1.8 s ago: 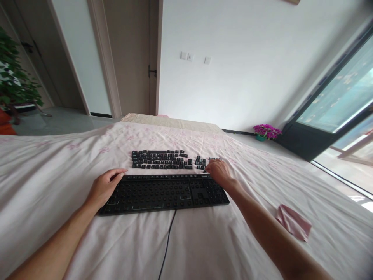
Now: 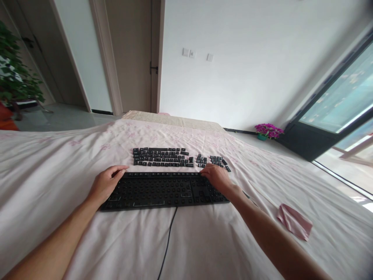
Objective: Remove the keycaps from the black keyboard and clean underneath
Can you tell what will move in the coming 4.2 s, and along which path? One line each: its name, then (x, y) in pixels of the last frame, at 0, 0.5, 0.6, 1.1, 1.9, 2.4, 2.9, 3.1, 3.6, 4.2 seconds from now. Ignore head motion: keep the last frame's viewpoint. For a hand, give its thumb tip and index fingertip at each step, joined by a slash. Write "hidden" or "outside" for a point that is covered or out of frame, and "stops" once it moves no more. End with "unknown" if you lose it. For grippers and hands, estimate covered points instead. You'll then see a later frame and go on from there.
right hand: (203, 173)/(201, 175) (205, 179)/(201, 179) (205, 180)/(200, 178) (207, 180)/(200, 177) (205, 176)/(202, 179) (207, 181)/(201, 179) (203, 175)/(201, 178) stops

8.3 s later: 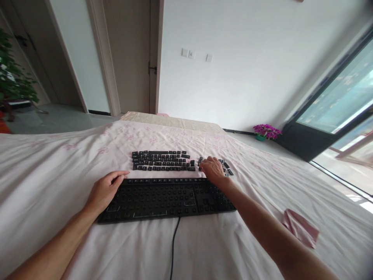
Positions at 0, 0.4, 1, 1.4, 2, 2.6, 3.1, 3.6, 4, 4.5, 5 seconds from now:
black keycap: (200, 169) (200, 168) (200, 169) (199, 184) (198, 185) (197, 186) hidden hidden hidden hidden hidden
black keycap: (205, 169) (205, 169) (205, 169) (205, 169) (205, 169) (205, 169) (205, 169) (205, 169) (205, 169) (204, 169) (202, 184)
right hand: (202, 169)/(202, 170) (202, 169)/(201, 169) (202, 171)/(200, 169) (201, 184)/(199, 182) (198, 187)/(196, 187) (200, 186)/(196, 188) (204, 189)/(194, 189) (212, 171)/(207, 171) (208, 169)/(206, 170) (205, 170)/(205, 171) (203, 183)/(201, 181)

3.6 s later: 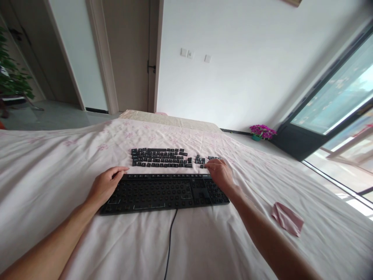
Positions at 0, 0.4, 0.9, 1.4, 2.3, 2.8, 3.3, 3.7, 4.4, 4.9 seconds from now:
black keycap: (202, 166) (202, 166) (201, 166) (199, 180) (199, 181) hidden hidden hidden hidden hidden
right hand: (208, 167)/(203, 167) (204, 166)/(202, 167) (202, 167)/(201, 168) (199, 178)/(197, 177) (199, 182)/(198, 183) (202, 187)/(198, 185) (210, 167)/(207, 168) (207, 166)/(207, 167) (207, 167)/(207, 163) (205, 169)/(203, 164)

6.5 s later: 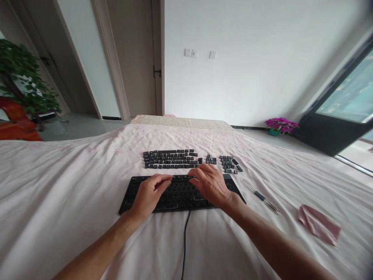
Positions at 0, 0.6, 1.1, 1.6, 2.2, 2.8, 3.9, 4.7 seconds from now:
black keycap: (188, 178) (172, 183) (177, 184) (214, 179) (213, 182) hidden hidden hidden
right hand: (191, 178)/(190, 176) (174, 183)/(171, 179) (181, 184)/(178, 182) (217, 179)/(215, 177) (215, 181)/(214, 183) (221, 190)/(212, 184) (209, 162)/(208, 162) (208, 161)/(208, 162)

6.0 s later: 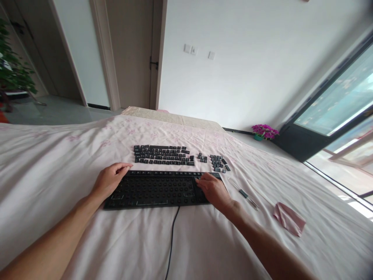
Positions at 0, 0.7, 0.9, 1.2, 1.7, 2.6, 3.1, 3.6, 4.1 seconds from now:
black keycap: hidden hidden (203, 160) (203, 160) (202, 160) (200, 165) (203, 182) (203, 182) hidden
right hand: (200, 182)/(196, 185) (204, 190)/(195, 185) (204, 190)/(195, 186) (210, 168)/(204, 167) (204, 160)/(203, 161) (201, 164)/(200, 164) (203, 183)/(203, 185) (203, 182)/(204, 186) (203, 182)/(205, 188)

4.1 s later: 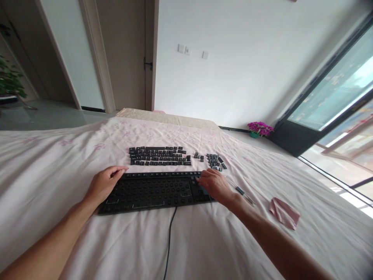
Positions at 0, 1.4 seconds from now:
right hand: (200, 182)/(202, 187) (204, 160)/(203, 161)

